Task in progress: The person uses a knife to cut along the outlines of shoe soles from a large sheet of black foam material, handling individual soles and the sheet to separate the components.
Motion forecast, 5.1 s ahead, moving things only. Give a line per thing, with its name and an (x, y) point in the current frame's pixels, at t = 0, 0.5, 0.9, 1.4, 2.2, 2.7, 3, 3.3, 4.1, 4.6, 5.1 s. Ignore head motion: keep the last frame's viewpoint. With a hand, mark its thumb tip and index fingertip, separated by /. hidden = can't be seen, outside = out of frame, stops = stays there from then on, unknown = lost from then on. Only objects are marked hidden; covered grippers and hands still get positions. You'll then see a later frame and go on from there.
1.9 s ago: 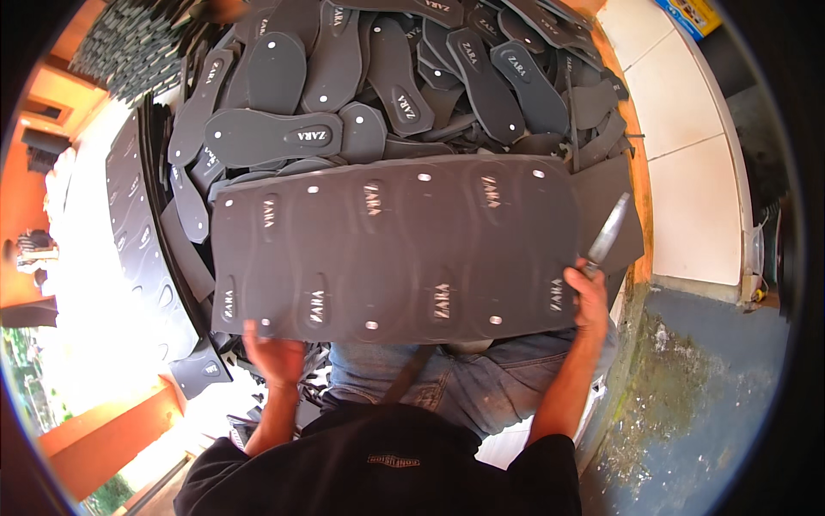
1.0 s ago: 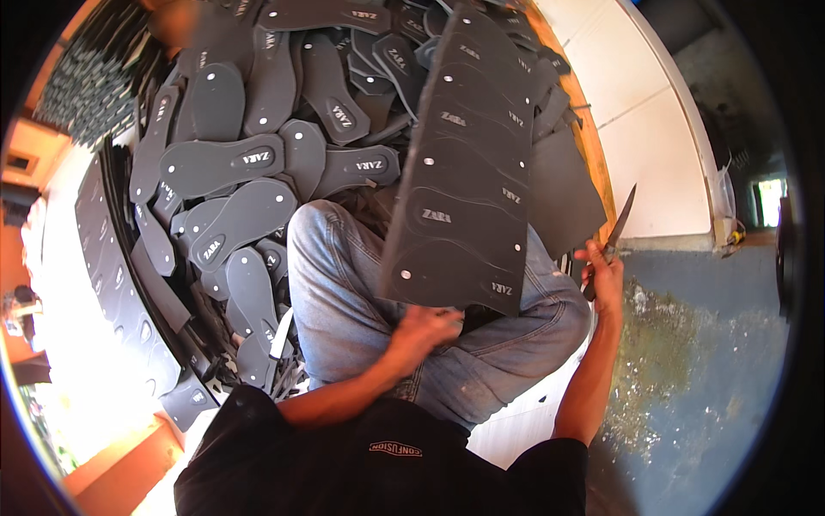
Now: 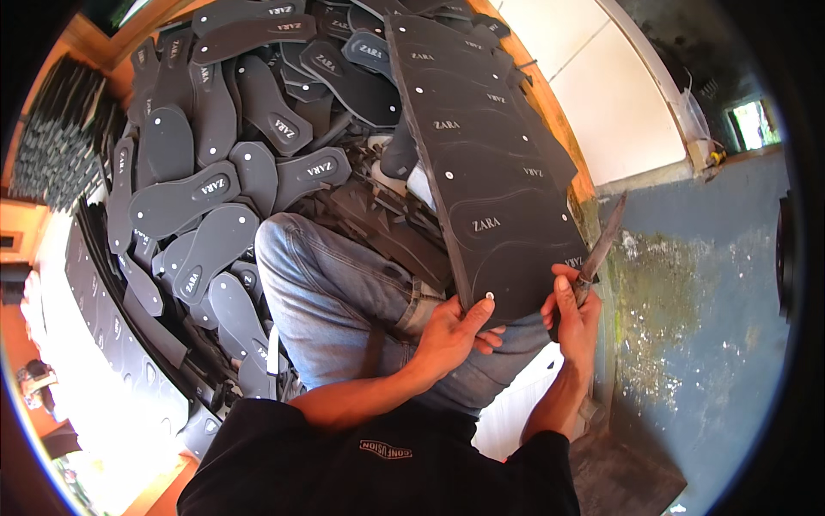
knife with dark handle: (598, 253) (574, 295) (548, 275) (509, 311) (538, 331) (554, 326) (503, 296) (486, 304) (422, 305) (416, 292) (402, 260)
black foam sheet with sole outlines: (483, 168) (449, 190) (447, 184) (458, 176) (463, 174) (392, 162) (399, 158) (391, 201) (387, 210) (381, 212) (380, 214)
left hand: (486, 294)/(491, 305) (438, 347)/(446, 339) (418, 313)/(429, 320) (441, 316)/(447, 331) (451, 293)/(447, 272) (242, 228)/(260, 217) (371, 278)/(366, 263) (251, 292)/(250, 276) (371, 259)/(374, 271) stops
right hand: (560, 277)/(552, 270) (528, 297)/(533, 283) (511, 295)/(511, 283) (474, 336)/(475, 334) (499, 338)/(498, 333) (516, 342)/(508, 341) (469, 315)/(465, 316) (455, 325)/(453, 324) (422, 338)/(422, 332) (413, 321)/(417, 323) (392, 290)/(397, 288)

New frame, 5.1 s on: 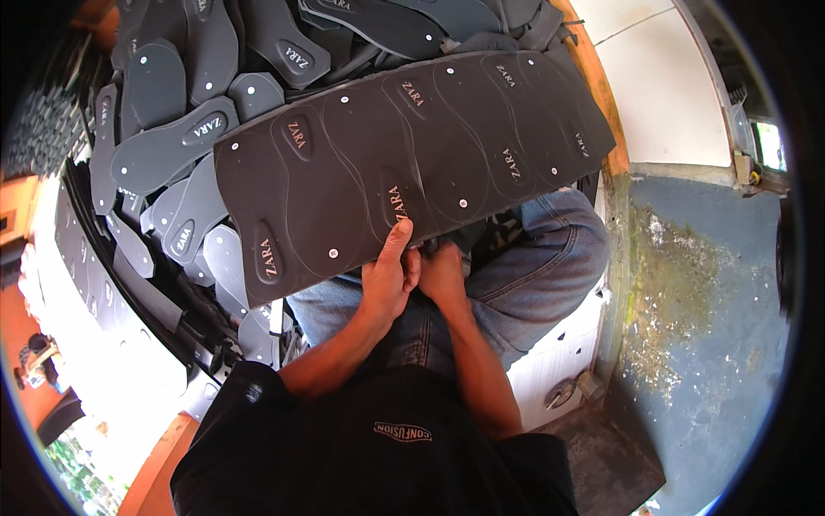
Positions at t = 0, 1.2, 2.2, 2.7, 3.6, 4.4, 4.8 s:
knife with dark handle: (425, 213) hidden (342, 93) (518, 48) (491, 162) (536, 253) (519, 254)
black foam sheet with sole outlines: (412, 163) (403, 155) (377, 160) (295, 214) (342, 187) (417, 153) (422, 150)
squarish black foam half-sheet: hidden hidden hidden (568, 93) (653, 146) stops
left hand: (404, 220)/(408, 230) (401, 217)/(405, 232) (353, 231)/(370, 260) (317, 322)/(323, 298) (256, 259)/(287, 251) (462, 195)/(468, 200) (455, 208)/(468, 212)
right hand: (413, 247)/(418, 244) (430, 159)/(432, 153) (394, 130)/(396, 124) (485, 95)/(478, 90) (456, 196)/(452, 201) (527, 261)/(537, 282) (518, 274)/(528, 295)

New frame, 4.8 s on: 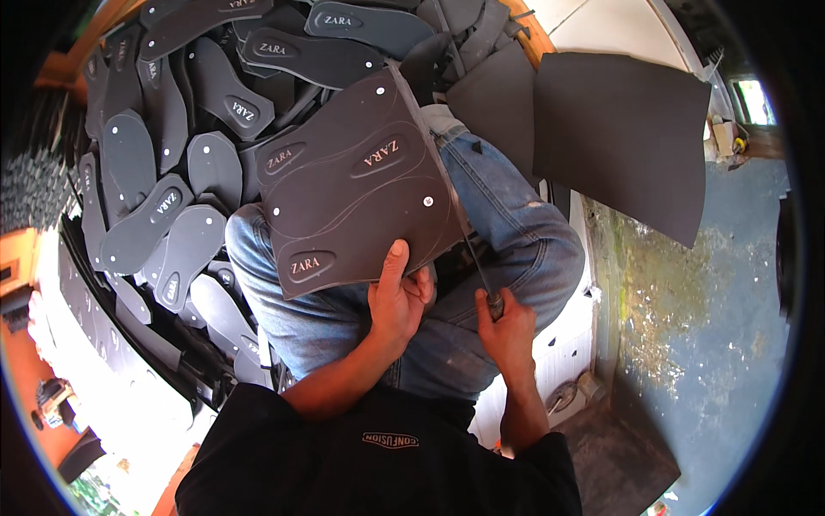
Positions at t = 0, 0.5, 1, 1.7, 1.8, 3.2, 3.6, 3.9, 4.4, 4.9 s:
knife with dark handle: (482, 273) (466, 266) hidden hidden hidden (547, 146) (455, 304) (440, 313) (434, 309) (429, 300)
black foam sheet with sole outlines: (358, 190) (348, 190) (349, 194) (341, 203) (340, 203) (373, 216) stops
left hand: (398, 242)/(413, 243) (388, 253)/(402, 251) (387, 263)/(402, 259) (383, 272)/(399, 270) (383, 272)/(400, 270) (335, 294)/(340, 276) (349, 277)/(352, 268) (346, 273)/(351, 267) (347, 275)/(358, 277) (347, 280)/(361, 282)
right hand: (482, 294)/(495, 314) (463, 288)/(471, 301) (444, 247)/(454, 246) (418, 181)/(426, 185) (417, 179)/(425, 180) (518, 169)/(511, 185) (444, 335)/(459, 342) (435, 338)/(441, 334) (438, 338)/(436, 331) (433, 328)/(433, 329)

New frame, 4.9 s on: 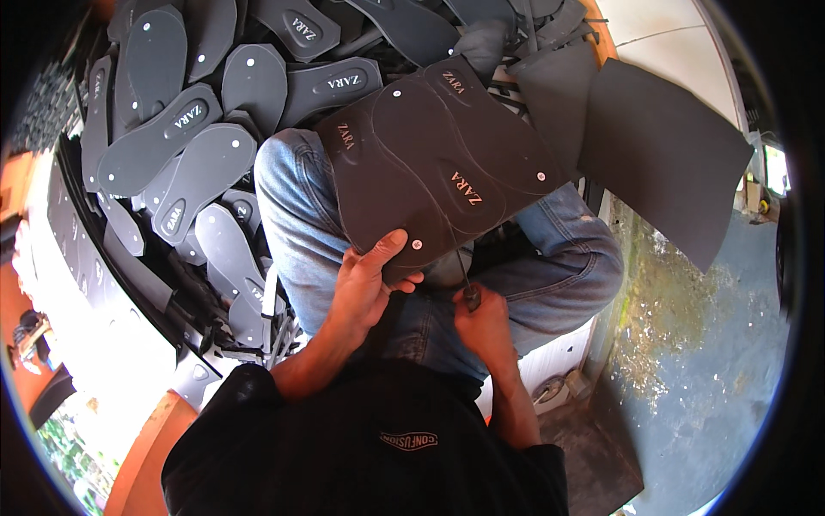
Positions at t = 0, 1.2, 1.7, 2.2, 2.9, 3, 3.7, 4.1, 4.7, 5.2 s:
knife with dark handle: (463, 268) hidden hidden hidden hidden hidden (423, 125) (480, 265) (459, 292) (450, 168)
black foam sheet with sole outlines: (438, 165) (432, 169) (430, 166) (431, 164) (433, 152) (432, 151) (459, 113) stops
black ZARA foam sole: hidden hidden hidden hidden hidden hidden (322, 240) (335, 274) (371, 315) (395, 310)
left hand: (398, 232)/(408, 237) (393, 237)/(405, 246) (391, 233)/(403, 246) (397, 232)/(409, 246) (417, 216)/(438, 229) (416, 216)/(437, 230) (240, 264)/(265, 253) (307, 196)/(310, 195) (375, 235)/(378, 239) (396, 216)/(403, 235)
right hand: (462, 298)/(461, 299) (446, 255)/(444, 235) (428, 231)/(432, 207) (415, 203)/(423, 182) (406, 193)/(414, 173) (403, 188)/(412, 169) (406, 181)/(412, 182) (456, 290)/(462, 302) (449, 297)/(461, 300) (437, 212)/(442, 232)

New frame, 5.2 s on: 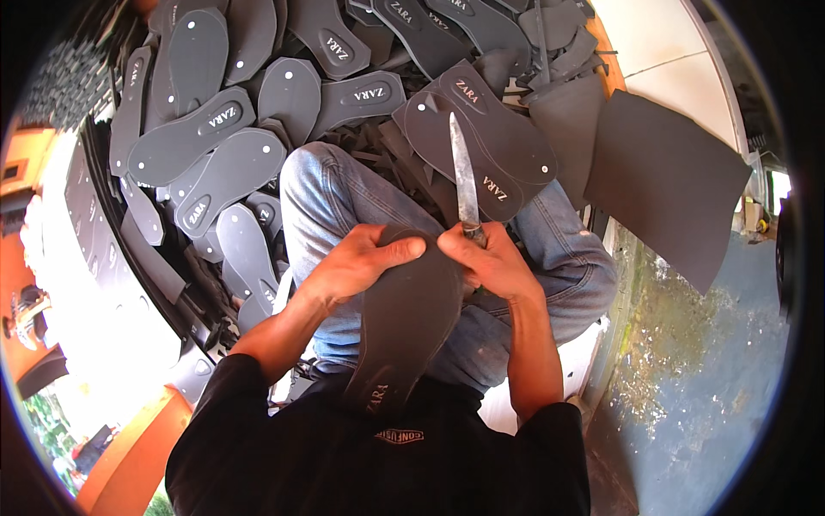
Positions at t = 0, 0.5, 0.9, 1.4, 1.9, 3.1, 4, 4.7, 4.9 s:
knife with dark handle: (465, 187) (547, 244) (516, 294) (524, 218) (464, 290) (523, 284) (491, 243) (526, 246) (520, 250)
black ZARA foam sole: (406, 316) (446, 197) (445, 217) (418, 233) (377, 313) (417, 202) (389, 201) (248, 27) (248, 27)
left hand: (413, 228)/(418, 248) (463, 236)/(465, 220) (463, 255)/(466, 242) (439, 283)/(442, 267) (377, 212)/(378, 223) (460, 241)/(464, 235) (440, 263)/(437, 250) (492, 183)/(485, 187) (477, 182)/(472, 182)
right hand: (451, 226)/(454, 246) (506, 260)/(502, 283) (507, 307)/(513, 327) (483, 258)/(481, 270) (448, 309)/(461, 324) (505, 291)/(512, 314) (477, 252)/(480, 259) (496, 258)/(494, 281) (488, 265)/(487, 283)

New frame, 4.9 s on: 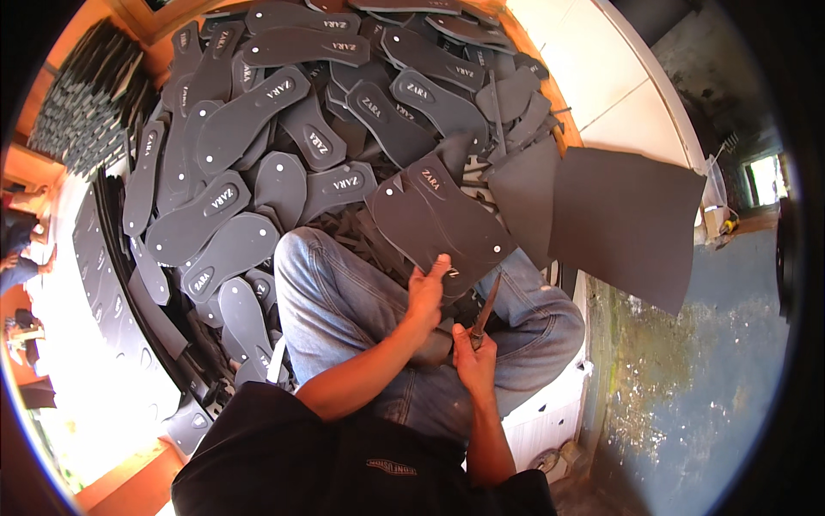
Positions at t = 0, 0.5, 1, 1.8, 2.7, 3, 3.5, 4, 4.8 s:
knife with dark handle: (485, 312) (512, 325) (460, 365) (448, 356) (439, 343) hidden hidden hidden (388, 220)
black foam sheet with sole outlines: (440, 222) (405, 251) (404, 260) (403, 273) (402, 273) (404, 272) (404, 267) (406, 272) (456, 295)
left hand: (442, 257)/(440, 257) (382, 286)/(388, 289) unknown
right hand: (455, 328)/(457, 344) (482, 334)/(481, 348) (453, 386)/(463, 396) (448, 372)/(456, 384) (428, 345)/(435, 340) (413, 333)/(418, 317) (405, 304)/(409, 301) (399, 274)/(403, 276) (383, 256)/(388, 265)

